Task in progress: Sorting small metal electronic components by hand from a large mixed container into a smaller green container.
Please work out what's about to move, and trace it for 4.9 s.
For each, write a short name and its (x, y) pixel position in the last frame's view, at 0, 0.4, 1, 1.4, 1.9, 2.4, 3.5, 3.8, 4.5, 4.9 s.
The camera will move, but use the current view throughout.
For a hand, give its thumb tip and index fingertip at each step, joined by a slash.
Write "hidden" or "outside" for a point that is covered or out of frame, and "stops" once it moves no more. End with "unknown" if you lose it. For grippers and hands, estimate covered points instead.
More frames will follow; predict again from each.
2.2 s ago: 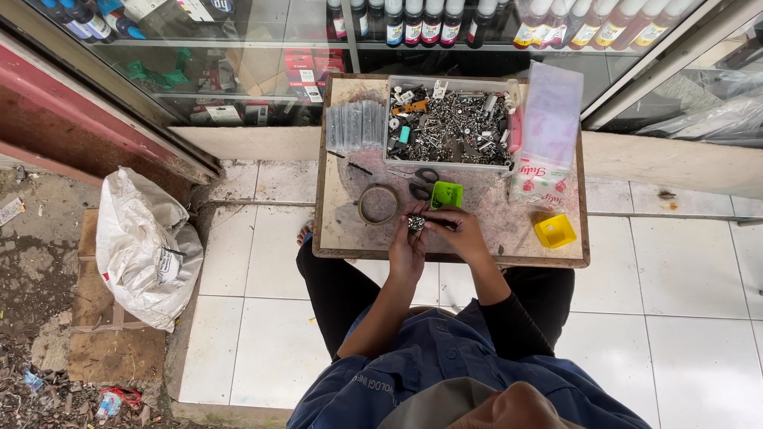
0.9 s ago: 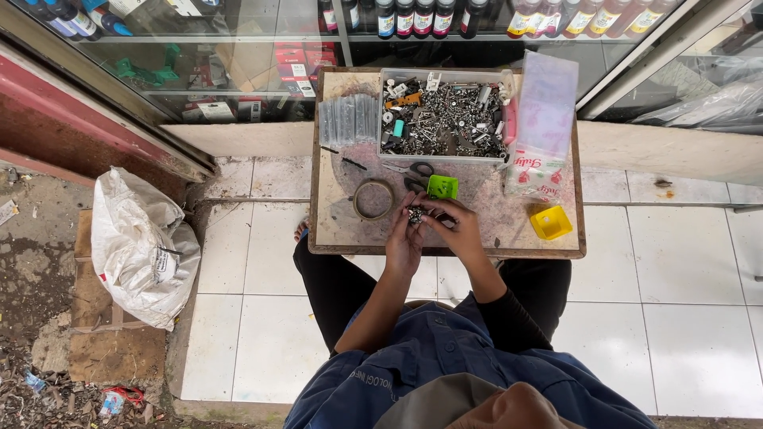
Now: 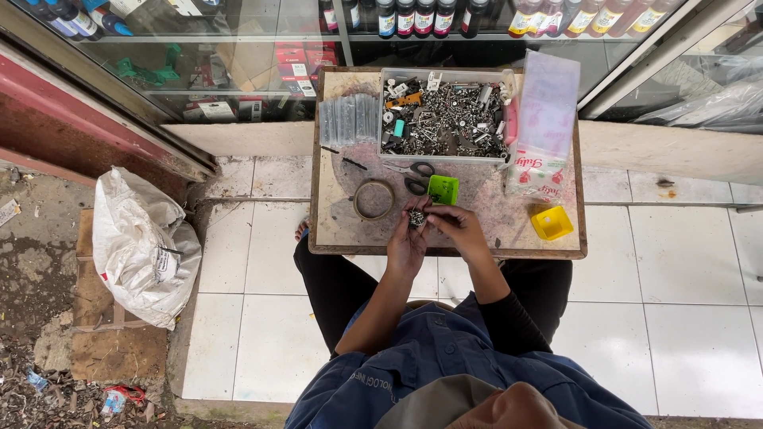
left hand: (404, 211)/(414, 199) (402, 211)/(409, 197) (398, 210)/(406, 198) (399, 209)/(403, 200) (392, 211)/(399, 192) (406, 211)/(402, 193) (414, 215)/(408, 193) (416, 217)/(410, 195) (421, 220)/(391, 189) (426, 224)/(393, 191)
right hand: (428, 215)/(427, 207) (423, 220)/(425, 214) (441, 196)/(444, 185) (417, 223)/(418, 218) (435, 190)/(434, 182) (416, 213)/(415, 208) (426, 200)/(425, 198) (424, 209)/(423, 207) (442, 194)/(431, 187) (426, 217)/(426, 214)

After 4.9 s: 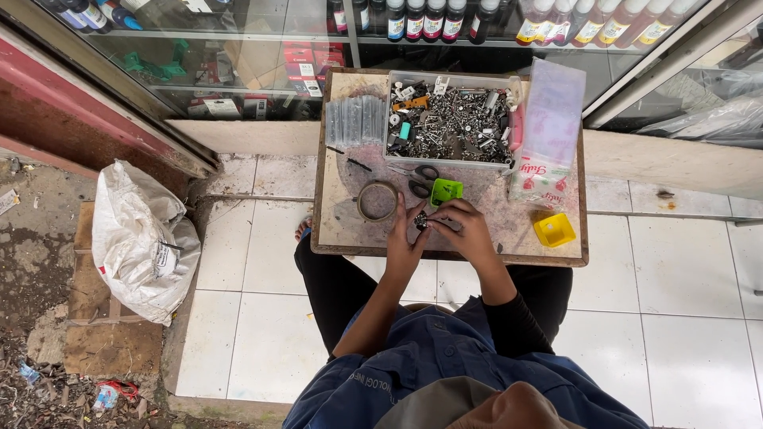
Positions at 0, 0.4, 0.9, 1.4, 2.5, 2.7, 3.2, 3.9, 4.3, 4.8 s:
right hand: (430, 220)/(430, 216) (435, 220)/(436, 217) (432, 217)/(427, 213) (441, 199)/(445, 186) (422, 226)/(425, 214) (426, 223)/(426, 214) (429, 222)/(427, 216) (429, 219)/(428, 205) (426, 220)/(428, 211) (432, 215)/(432, 209)

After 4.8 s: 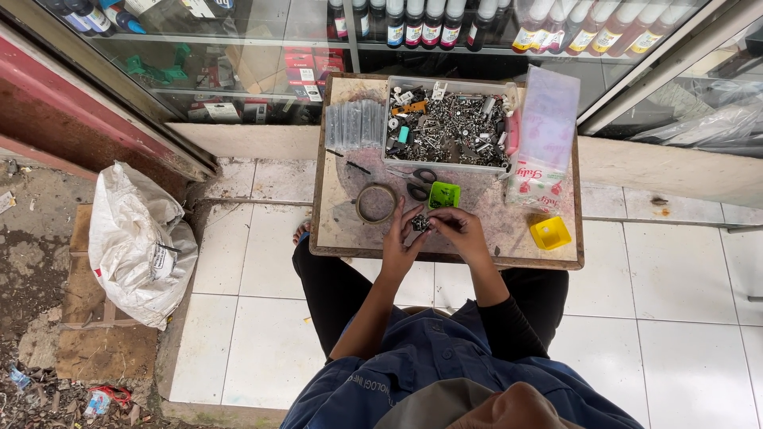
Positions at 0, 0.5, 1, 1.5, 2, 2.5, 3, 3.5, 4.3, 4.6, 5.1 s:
right hand: (430, 219)/(430, 213) (432, 221)/(427, 217) (443, 198)/(442, 190) (424, 224)/(424, 220) (426, 217)/(426, 216) (433, 206)/(432, 201) (428, 215)/(425, 209) (430, 217)/(425, 209) (431, 226)/(426, 221) (429, 230)/(425, 225) (441, 202)/(438, 191)

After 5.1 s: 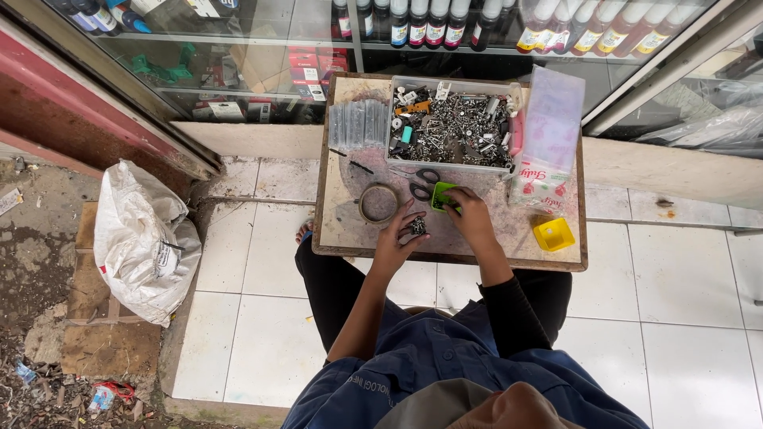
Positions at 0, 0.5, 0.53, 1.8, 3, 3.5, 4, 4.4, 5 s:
left hand: (427, 236)/(411, 198) (428, 238)/(414, 199) (428, 238)/(413, 199) (432, 242)/(430, 212) (430, 237)/(424, 209) (433, 244)/(429, 221) (429, 242)/(427, 222) (432, 241)/(427, 222) (424, 236)/(416, 215)
right hand: (446, 203)/(443, 192) (426, 232)/(424, 227) (425, 232)/(424, 226) (430, 233)/(430, 229) (439, 216)/(435, 209) (432, 241)/(433, 234) (431, 242)/(432, 234) (434, 235)/(435, 233) (465, 220)/(462, 218)

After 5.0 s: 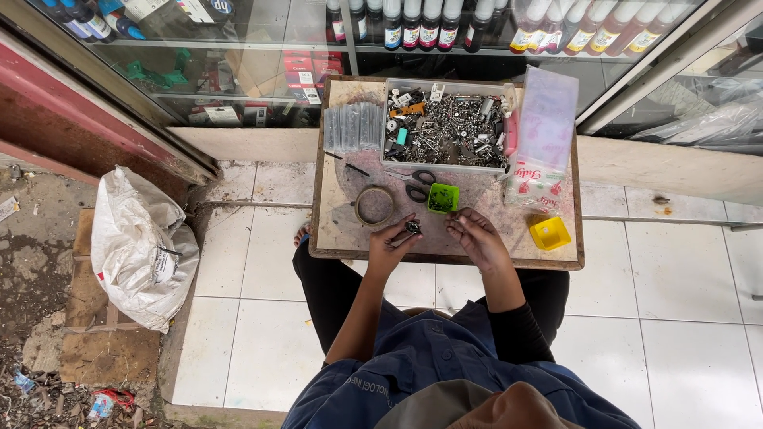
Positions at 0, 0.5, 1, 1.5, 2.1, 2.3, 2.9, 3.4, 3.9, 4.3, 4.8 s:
left hand: (419, 236)/(412, 216) (424, 238)/(425, 217) (416, 229)/(408, 200) (416, 233)/(401, 197) (418, 228)/(416, 213) (418, 226)/(416, 212) (424, 232)/(423, 217) (411, 225)/(416, 207) (407, 228)/(408, 208) (412, 227)/(418, 215) (418, 226)/(423, 215)
right hand: (460, 220)/(457, 218) (424, 236)/(425, 233) (448, 203)/(444, 198) (426, 223)/(420, 208) (424, 229)/(428, 215) (425, 226)/(425, 213) (434, 224)/(433, 221) (444, 201)/(440, 197) (417, 227)/(413, 215) (420, 226)/(418, 221) (427, 224)/(427, 222)

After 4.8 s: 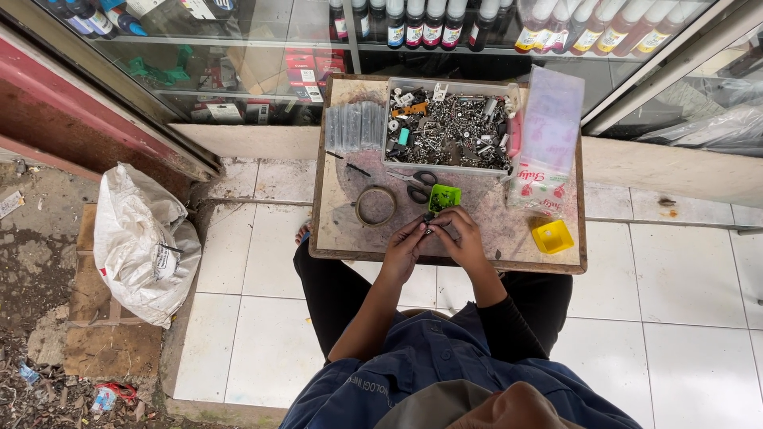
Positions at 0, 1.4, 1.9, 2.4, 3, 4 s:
left hand: (423, 225)/(428, 214) (422, 234)/(411, 204) (428, 232)/(427, 223) (423, 228)/(425, 217) stops
right hand: (432, 224)/(432, 222) (428, 228)/(422, 222) (433, 225)/(431, 222) (447, 200)/(445, 203) (431, 223)/(428, 217) (430, 225)/(428, 217)

